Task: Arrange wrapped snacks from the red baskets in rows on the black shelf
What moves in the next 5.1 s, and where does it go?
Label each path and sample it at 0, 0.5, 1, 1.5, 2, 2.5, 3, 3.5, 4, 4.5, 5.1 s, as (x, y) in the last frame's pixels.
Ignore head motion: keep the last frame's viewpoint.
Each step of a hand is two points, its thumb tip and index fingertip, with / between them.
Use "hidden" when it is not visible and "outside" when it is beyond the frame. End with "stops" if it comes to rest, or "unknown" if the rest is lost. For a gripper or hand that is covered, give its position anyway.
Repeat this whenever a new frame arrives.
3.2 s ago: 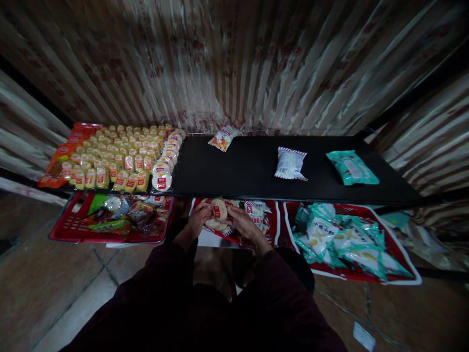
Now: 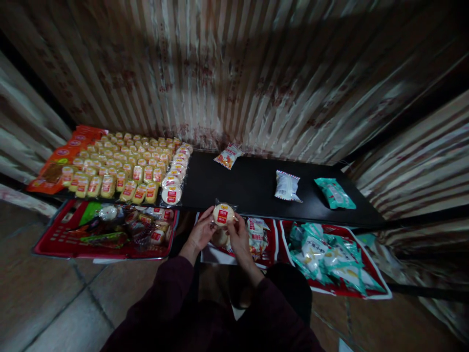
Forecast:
round wrapped cake with red label: (224, 214) (211, 200) (209, 182) (204, 164) (204, 154) (202, 151) stops
left hand: (214, 218)/(214, 208) (207, 203)/(204, 196) (201, 188)/(200, 183) (200, 176)/(199, 165) (202, 167)/(202, 157) (203, 166)/(204, 156) (204, 164)/(206, 155) (205, 163)/(206, 157) (207, 186)/(211, 178) (214, 237)/(216, 223) (217, 233)/(218, 225)
right hand: (230, 220)/(231, 213) (218, 204)/(217, 199) (213, 187)/(215, 184) (210, 170)/(211, 167) (211, 161)/(212, 157) (209, 156)/(209, 153) (208, 156)/(207, 153) (208, 158)/(208, 154) (210, 179)/(206, 176) (230, 236)/(227, 226) (223, 237)/(225, 228)

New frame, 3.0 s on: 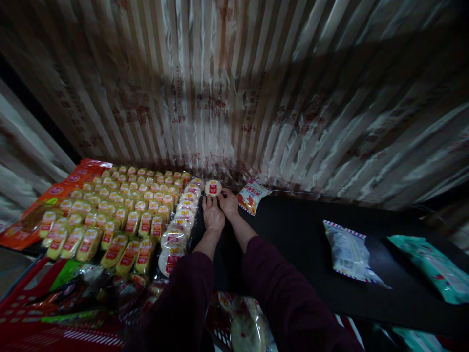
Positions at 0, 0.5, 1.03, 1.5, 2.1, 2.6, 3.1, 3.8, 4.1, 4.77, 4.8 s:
round wrapped cake with red label: hidden hidden hidden (245, 339) (251, 336) outside outside outside outside (255, 348) (257, 346)
left hand: (216, 207)/(219, 195) (218, 206)/(218, 197) (222, 250)/(228, 237) (235, 351)/(236, 314) (241, 344)/(240, 320) outside/(253, 341) outside/(252, 339) outside/(248, 323) outside/(249, 331) outside/(241, 317) outside/(242, 318)
right hand: (220, 195)/(219, 191) (221, 199)/(221, 192) (226, 239)/(221, 233) outside/(256, 327) outside/(252, 323) outside/(258, 331) outside outside outside outside outside

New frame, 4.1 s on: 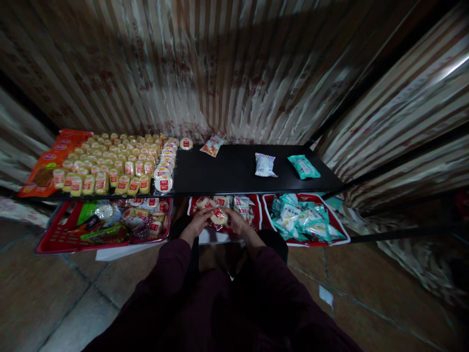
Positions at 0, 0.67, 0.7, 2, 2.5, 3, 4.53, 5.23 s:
round wrapped cake with red label: (219, 217) (215, 210) (216, 209) (221, 211) (217, 208) (209, 206) (220, 212) (210, 193)
left hand: (214, 212)/(214, 208) (212, 213)/(209, 203) (212, 213)/(210, 203) (213, 213)/(211, 205) (214, 212)/(213, 207) (204, 206)/(211, 207) (216, 215)/(212, 211) (204, 198)/(202, 194)

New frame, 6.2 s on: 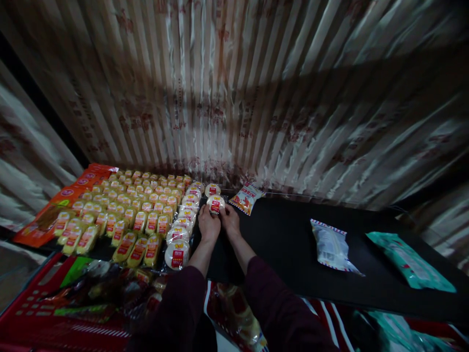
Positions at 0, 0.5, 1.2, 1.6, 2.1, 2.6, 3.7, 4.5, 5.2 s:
round wrapped cake with red label: (215, 205) (213, 199) (212, 197) (211, 196) (209, 195) (208, 196) (211, 197) stops
left hand: (212, 215)/(211, 205) (212, 209)/(211, 198) (210, 212)/(215, 201) (209, 212)/(215, 200) (208, 211)/(211, 199) (207, 211)/(210, 199) (210, 208)/(212, 201) (227, 282)/(236, 271) (222, 300)/(224, 281)
right hand: (221, 207)/(220, 205) (219, 200)/(218, 199) (218, 195)/(220, 187) (215, 193)/(216, 184) (213, 193)/(214, 185) (212, 193)/(213, 186) (218, 197)/(219, 190) (246, 287)/(235, 274) (241, 293)/(236, 291)

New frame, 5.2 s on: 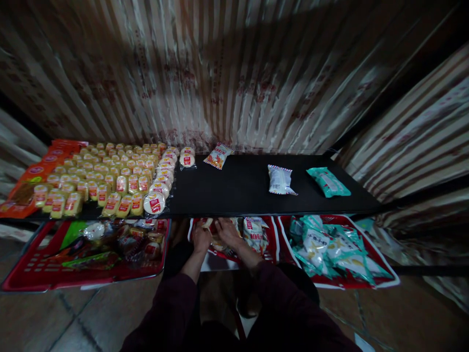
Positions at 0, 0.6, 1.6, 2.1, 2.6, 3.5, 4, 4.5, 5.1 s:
round wrapped cake with red label: (207, 224) (209, 225) (225, 232) (224, 234) (223, 234) (220, 230) (217, 229) (219, 227) (227, 232)
left hand: (203, 230)/(204, 219) (204, 231)/(205, 221) (215, 229)/(216, 222) (216, 227)/(214, 221) (214, 228)/(213, 228) (219, 228)/(220, 226) (212, 223)/(219, 223) (215, 222)/(223, 220) (223, 231)/(222, 219)
right hand: (216, 222)/(213, 222) (218, 227)/(215, 225) (230, 233)/(229, 226) (231, 233)/(231, 231) (231, 234)/(232, 229) (228, 236)/(224, 224) (229, 232)/(225, 227) (227, 233)/(224, 225) (230, 231)/(227, 221)

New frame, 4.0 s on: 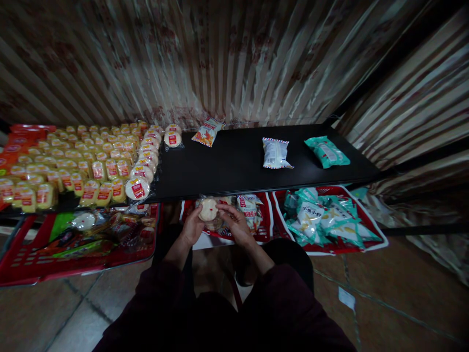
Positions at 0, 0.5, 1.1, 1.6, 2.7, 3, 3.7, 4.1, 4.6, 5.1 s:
round wrapped cake with red label: (208, 209) (209, 207) (218, 211) (217, 212) (189, 189) (186, 185) (176, 168) (175, 158) (175, 152) (174, 147)
left hand: (203, 203)/(210, 203) (205, 203)/(215, 200) (214, 211)/(214, 199) (210, 208)/(211, 207) (181, 193)/(180, 189) (181, 193)/(178, 185) unknown
right hand: (220, 211)/(216, 207) (218, 213)/(215, 204) (220, 211)/(218, 201) (222, 208)/(219, 202) (197, 195)/(199, 187) (194, 190)/(196, 183) (184, 177)/(184, 168) (183, 169)/(181, 158) (183, 163)/(181, 151) (183, 157)/(183, 145)

